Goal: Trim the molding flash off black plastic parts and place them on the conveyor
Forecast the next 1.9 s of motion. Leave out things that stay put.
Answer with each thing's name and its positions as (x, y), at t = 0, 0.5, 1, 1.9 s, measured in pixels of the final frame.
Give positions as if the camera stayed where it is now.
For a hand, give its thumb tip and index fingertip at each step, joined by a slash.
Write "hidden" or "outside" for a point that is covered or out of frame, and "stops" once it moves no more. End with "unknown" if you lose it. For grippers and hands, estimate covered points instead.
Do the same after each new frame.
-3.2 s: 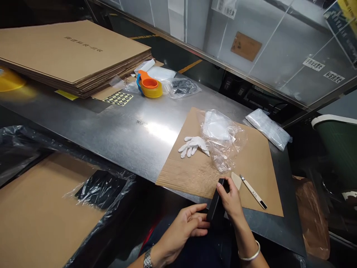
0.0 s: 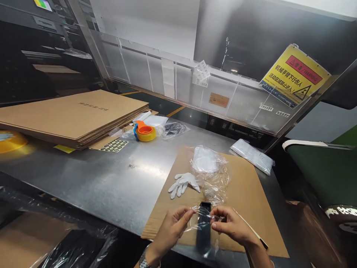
black plastic shell: (204, 226) (204, 226) (204, 226) (197, 235)
small clear plastic bag: (202, 226) (204, 229) (197, 216) (191, 212)
left hand: (194, 211)/(195, 219) (198, 222)/(197, 224) (191, 220)/(197, 215) (183, 222)/(189, 217)
right hand: (212, 227)/(211, 223) (205, 228)/(211, 234) (202, 222)/(202, 226) (201, 236)/(202, 232)

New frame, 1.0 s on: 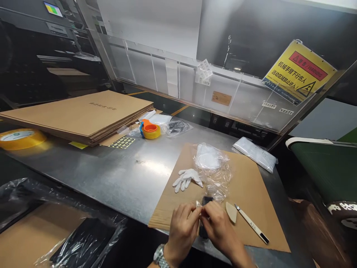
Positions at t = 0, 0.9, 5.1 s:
black plastic shell: (206, 212) (200, 227) hidden
left hand: (194, 211)/(200, 207) (187, 214)/(192, 210) (229, 206)/(228, 197)
right hand: (205, 213)/(204, 217) (204, 227)/(204, 224) (242, 224)/(239, 204)

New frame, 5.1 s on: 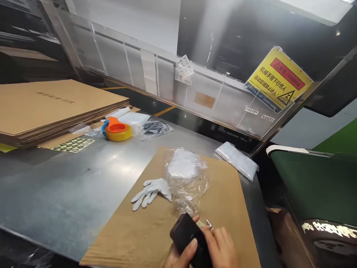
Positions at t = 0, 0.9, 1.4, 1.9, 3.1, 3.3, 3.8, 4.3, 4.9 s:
black plastic shell: (190, 239) outside outside outside outside outside outside outside outside
beige wedge-shaped block: hidden outside outside hidden outside outside outside (191, 241) (191, 243)
white utility knife: (210, 226) (210, 226) (210, 226) (210, 226) (210, 226) (210, 226) (210, 226) (210, 226) (212, 250)
left hand: (188, 237)/(193, 219) outside outside (140, 251)/(157, 252) (144, 259)/outside (145, 254)/outside (130, 247)/(136, 263) outside/(148, 257) (132, 262)/outside
right hand: (203, 259)/(205, 229) outside outside unknown

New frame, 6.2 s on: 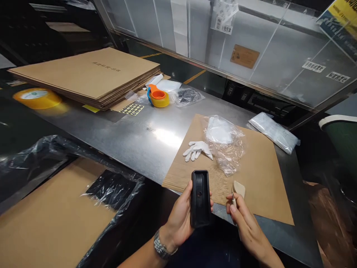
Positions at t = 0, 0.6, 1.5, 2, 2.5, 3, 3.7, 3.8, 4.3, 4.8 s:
black plastic shell: (200, 199) (194, 194) (190, 190) (188, 191) (180, 191) (177, 193) (183, 192) (186, 192) (189, 194) (189, 194)
white utility knife: (234, 203) (207, 226) (204, 224) (202, 227) (202, 225) (199, 227) (207, 216) (212, 213) (216, 219) (215, 220)
left hand: (195, 182)/(211, 192) (184, 180)/(203, 183) (179, 179)/(194, 177) (177, 182)/(185, 171) (167, 186)/(169, 170) (161, 193)/(164, 173) (171, 184)/(187, 178) (175, 182)/(190, 180) (181, 181)/(195, 181) (178, 183)/(191, 174)
right hand: (231, 204)/(225, 199) (206, 227)/(203, 247) (201, 225)/(203, 248) (199, 227)/(198, 251) (206, 232)/(200, 223) (205, 231)/(201, 223) (212, 222)/(209, 216) (215, 219)/(212, 219) (218, 224)/(216, 211) (218, 227)/(215, 214)

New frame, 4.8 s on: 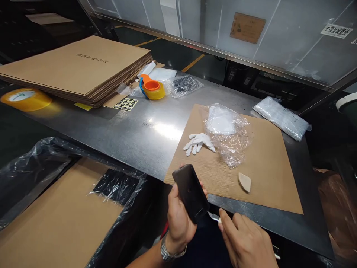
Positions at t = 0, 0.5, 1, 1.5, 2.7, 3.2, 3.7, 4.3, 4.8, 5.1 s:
black plastic shell: (191, 193) (194, 193) (197, 194) hidden (219, 206) (222, 229) (221, 224) (214, 214) (210, 201) (218, 176)
white utility knife: (220, 220) (221, 221) (222, 219) (220, 217) (265, 193) stops
left hand: (178, 181)/(192, 171) (185, 179)/(202, 181) (189, 177)/(204, 182) unknown
right hand: (224, 226)/(220, 211) (226, 223)/(221, 209) (226, 221)/(229, 231) (221, 217)/(223, 231) (208, 238)/(207, 230) (230, 193)/(224, 193) (230, 199)/(225, 190) (217, 237)/(226, 191) (230, 203)/(227, 183) (239, 150)/(236, 146)

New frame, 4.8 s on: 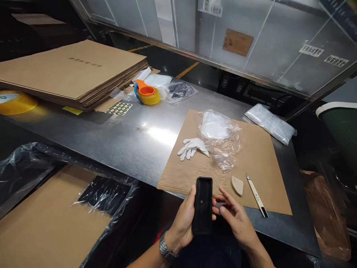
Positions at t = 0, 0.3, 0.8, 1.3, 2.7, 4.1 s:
black plastic shell: (203, 205) (211, 180) (207, 175) (209, 171) (209, 186) (222, 206)
small clear plastic bag: hidden hidden hidden (216, 135) (220, 151) (217, 178)
left hand: (198, 185)/(213, 197) (212, 171)/(213, 170) (201, 171)/(201, 162) (208, 160)/(209, 153) (217, 147)/(221, 143) (214, 192)/(220, 189)
right hand: (222, 206)/(220, 187) (231, 154)/(228, 151) (211, 134)/(212, 131) (218, 134)/(219, 132) (224, 148)/(224, 149) (226, 210)/(222, 208)

